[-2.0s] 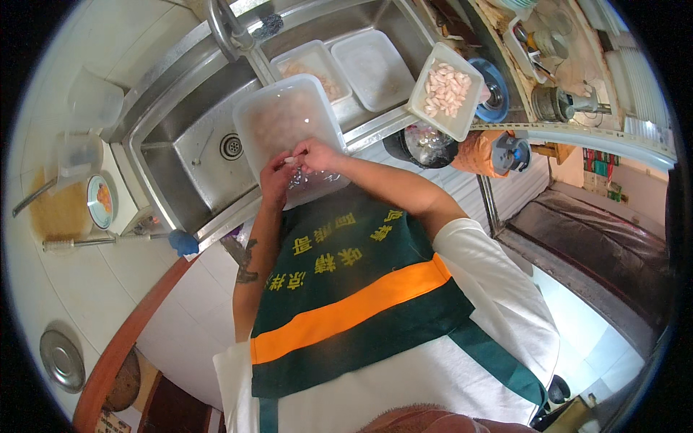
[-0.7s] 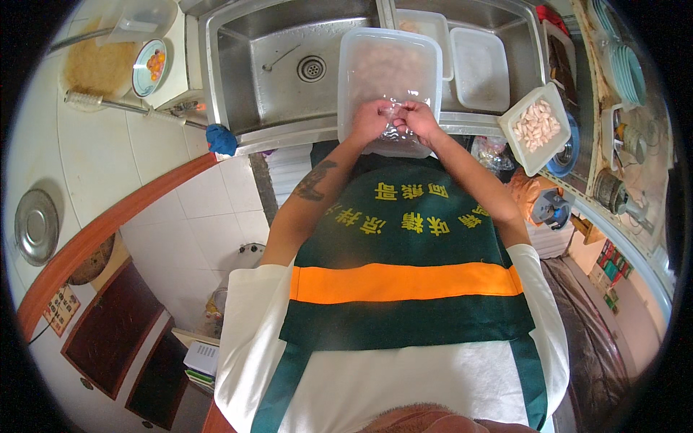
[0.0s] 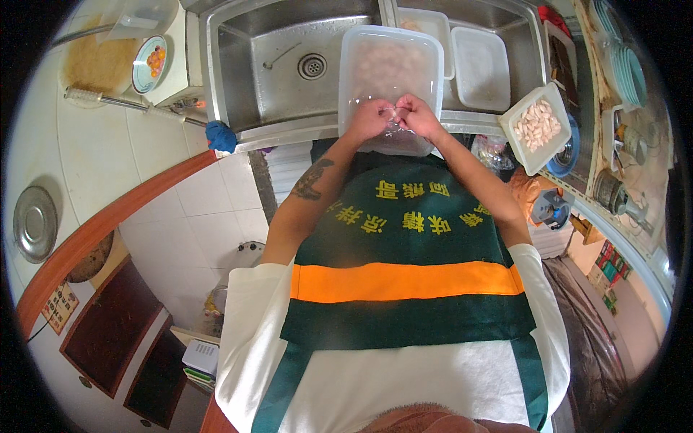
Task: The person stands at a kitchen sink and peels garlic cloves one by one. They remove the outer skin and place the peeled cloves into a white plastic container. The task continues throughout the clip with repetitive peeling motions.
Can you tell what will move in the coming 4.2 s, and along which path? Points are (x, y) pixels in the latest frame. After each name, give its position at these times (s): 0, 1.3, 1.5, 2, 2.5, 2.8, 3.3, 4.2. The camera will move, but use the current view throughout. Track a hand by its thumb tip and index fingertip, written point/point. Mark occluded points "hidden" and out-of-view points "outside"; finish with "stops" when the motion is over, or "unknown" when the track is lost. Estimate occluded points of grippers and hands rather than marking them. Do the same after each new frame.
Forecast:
pale garlic clove: hidden hidden hidden hidden (389, 90) (380, 106) (387, 105) (388, 110)
left hand: (386, 114)/(391, 110) (386, 109)/(388, 100) (385, 109)/(387, 102) (378, 78)/(378, 73) (384, 90)/(385, 84) (378, 108)/(377, 99) (380, 104)/(380, 100) (387, 113)/(388, 107)
right hand: (396, 111)/(397, 109) (398, 109)/(395, 104) (397, 108)/(393, 104) (532, 113)/(517, 111) (394, 92)/(388, 93) (387, 106)/(385, 107) (395, 105)/(392, 104) (394, 111)/(390, 109)

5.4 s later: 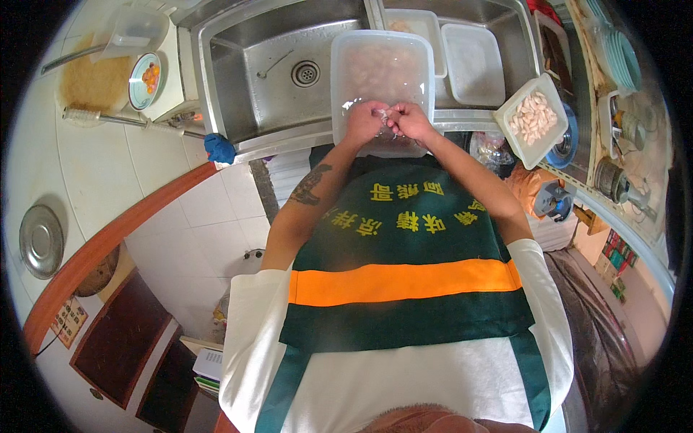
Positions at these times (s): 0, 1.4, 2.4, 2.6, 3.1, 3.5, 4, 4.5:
pale garlic clove: (384, 114) (384, 111) (382, 112) (408, 95) hidden hidden hidden hidden
left hand: (381, 115)/(384, 108) (378, 111)/(379, 103) (370, 112)/(372, 105) (370, 98)/(367, 89) (367, 97)/(366, 90) (379, 106)/(365, 104) (354, 88)/(360, 86) (361, 89)/(366, 84)
right hand: (388, 113)/(387, 119) (392, 111)/(389, 106) (390, 110)/(390, 109) (422, 95)/(418, 106) (415, 94)/(410, 94) (365, 101)/(364, 102) (366, 90)/(368, 91) (378, 82)/(376, 85)

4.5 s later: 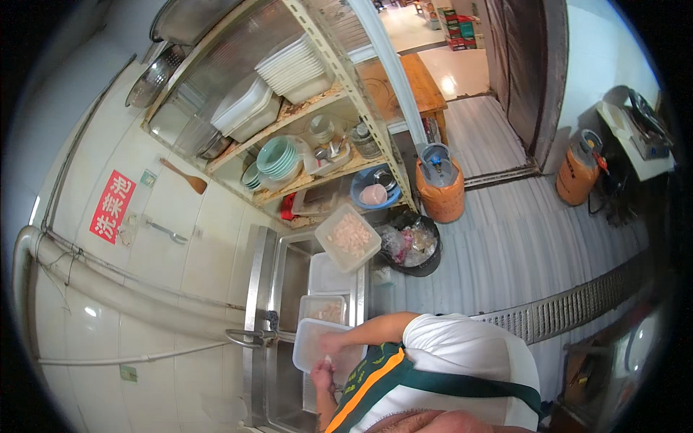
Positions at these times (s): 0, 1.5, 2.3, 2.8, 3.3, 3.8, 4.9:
pale garlic clove: (328, 360) hidden (359, 347) (357, 346) (356, 346) (354, 349) (341, 353)
left hand: (327, 362)/(326, 358) (354, 356)/(355, 355) (359, 351)/(356, 345) (352, 349)/(352, 346) (356, 351)/(352, 346) (356, 351)/(352, 347) (338, 355)/(340, 352)
right hand: (326, 351)/(330, 351) (365, 355)/(364, 356) (358, 346)/(359, 347) (359, 343)/(355, 341) (358, 344)/(354, 341) (357, 346)/(352, 344) (345, 354)/(343, 354)

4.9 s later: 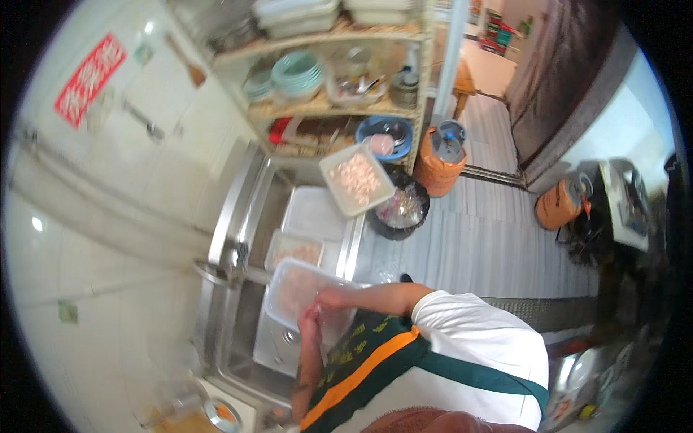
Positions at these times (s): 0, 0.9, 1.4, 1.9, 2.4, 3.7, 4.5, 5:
pale garlic clove: (317, 304) (306, 295) (326, 287) hidden hidden hidden hidden hidden
pale garlic clove: hidden hidden hidden hidden hidden (305, 312) (329, 302) (329, 302)
left hand: (315, 306)/(317, 303) (306, 300)/(306, 298) (323, 296)/(322, 292) (317, 316)/(311, 311) (323, 319)/(319, 316) (303, 317)/(305, 313) (325, 304)/(322, 302) (328, 304)/(327, 301)
right hand: (322, 306)/(318, 306) (311, 292)/(312, 292) (333, 281)/(333, 282) (328, 241)/(330, 250) (329, 269)/(333, 273) (306, 314)/(311, 309) (329, 295)/(331, 298) (336, 299)/(332, 301)

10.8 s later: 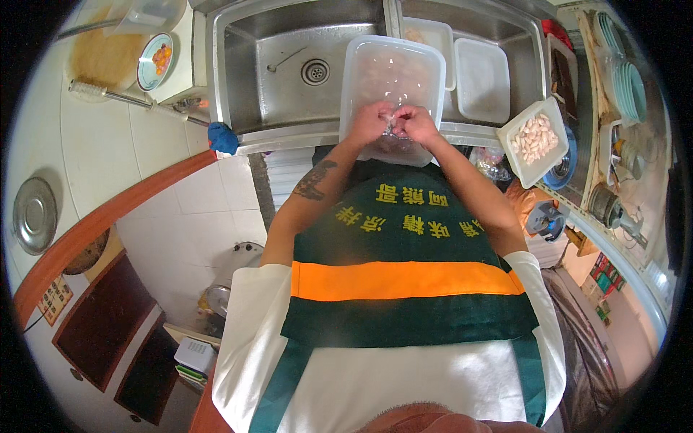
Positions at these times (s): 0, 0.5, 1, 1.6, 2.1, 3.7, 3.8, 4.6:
pale garlic clove: (390, 118) (498, 107) hidden hidden hidden hidden hidden hidden
left hand: (390, 119)/(392, 110) (380, 147)/(386, 143) (388, 120)/(383, 112) (379, 115)/(381, 110) (390, 117)/(393, 112) (390, 117)/(392, 109) stops
right hand: (396, 121)/(393, 119) (499, 114)/(491, 119) (391, 118)/(389, 116) (401, 121)/(397, 117) (396, 116)/(392, 120) (399, 116)/(397, 115) stops

